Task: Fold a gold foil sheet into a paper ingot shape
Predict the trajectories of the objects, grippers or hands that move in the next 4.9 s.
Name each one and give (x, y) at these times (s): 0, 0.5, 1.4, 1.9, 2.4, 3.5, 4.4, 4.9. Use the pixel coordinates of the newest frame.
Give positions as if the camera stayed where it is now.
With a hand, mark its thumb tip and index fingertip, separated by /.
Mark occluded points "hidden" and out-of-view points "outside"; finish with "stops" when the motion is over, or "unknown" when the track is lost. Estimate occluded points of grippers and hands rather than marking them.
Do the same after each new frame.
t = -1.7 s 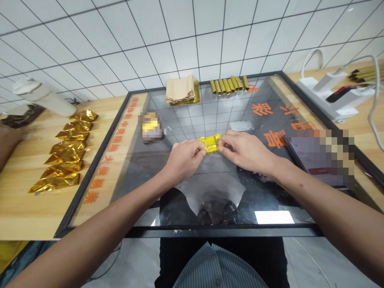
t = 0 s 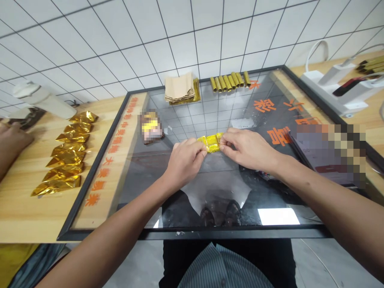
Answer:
folded gold foil sheet: (212, 143) (212, 142) (212, 143) (213, 143) (213, 143) (208, 143) (204, 144) (204, 144)
right hand: (224, 146)/(226, 150) (226, 148)/(227, 151) (225, 146)/(226, 151) (225, 147)/(225, 151) (225, 146)/(224, 149) (213, 151)/(212, 154) stops

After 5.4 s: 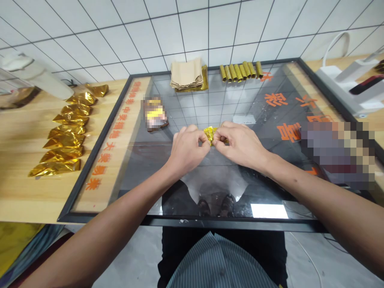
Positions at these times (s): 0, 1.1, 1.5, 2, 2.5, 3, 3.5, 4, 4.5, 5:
folded gold foil sheet: (211, 134) (210, 135) (212, 135) (219, 134) stops
left hand: (204, 143)/(205, 148) (197, 152)/(207, 155) (201, 158)/(209, 163) (204, 158)/(210, 164) (207, 158)/(210, 163) (208, 158)/(210, 164) (209, 157)/(211, 163) (211, 159)/(212, 162) (215, 161)/(216, 159) (215, 164)/(219, 162)
right hand: (218, 142)/(218, 146) (218, 143)/(219, 146) (218, 142)/(219, 146) (238, 143)/(237, 140) (235, 139)/(237, 144) (234, 138)/(235, 142) (232, 143)/(233, 143) stops

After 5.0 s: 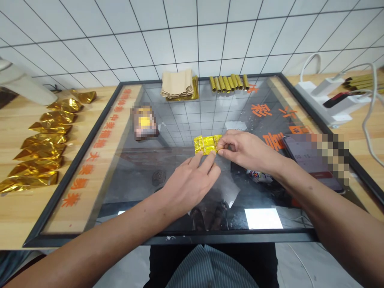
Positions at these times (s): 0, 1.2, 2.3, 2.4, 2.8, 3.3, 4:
left hand: (206, 174)/(210, 171) (207, 174)/(211, 172) (214, 154)/(219, 148) (214, 153)/(220, 147) (215, 153)/(219, 147) (214, 152)/(214, 151) (203, 153)/(206, 156)
right hand: (223, 151)/(223, 153) (224, 150)/(225, 154) (230, 154)/(226, 154) (231, 154)/(225, 154) (230, 155)/(226, 155) (229, 154)/(224, 154) (224, 149)/(224, 153)

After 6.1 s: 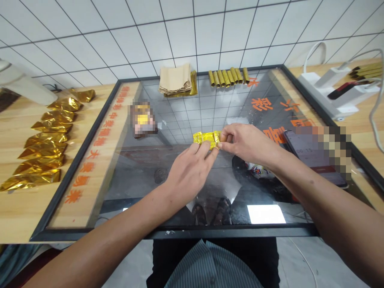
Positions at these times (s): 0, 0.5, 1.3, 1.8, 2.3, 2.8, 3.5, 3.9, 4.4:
left hand: (205, 159)/(215, 149) (208, 157)/(216, 148) (207, 157)/(215, 149) (205, 158)/(216, 147) (198, 161)/(213, 153) (191, 167)/(202, 170) (191, 166)/(204, 166) stops
right hand: (221, 144)/(226, 146) (224, 142)/(227, 140) (225, 144)/(229, 143) (240, 151)/(219, 142) (237, 155)/(217, 146) (235, 157)/(215, 151) (232, 158)/(214, 152) (231, 158)/(214, 152) (228, 154)/(215, 152)

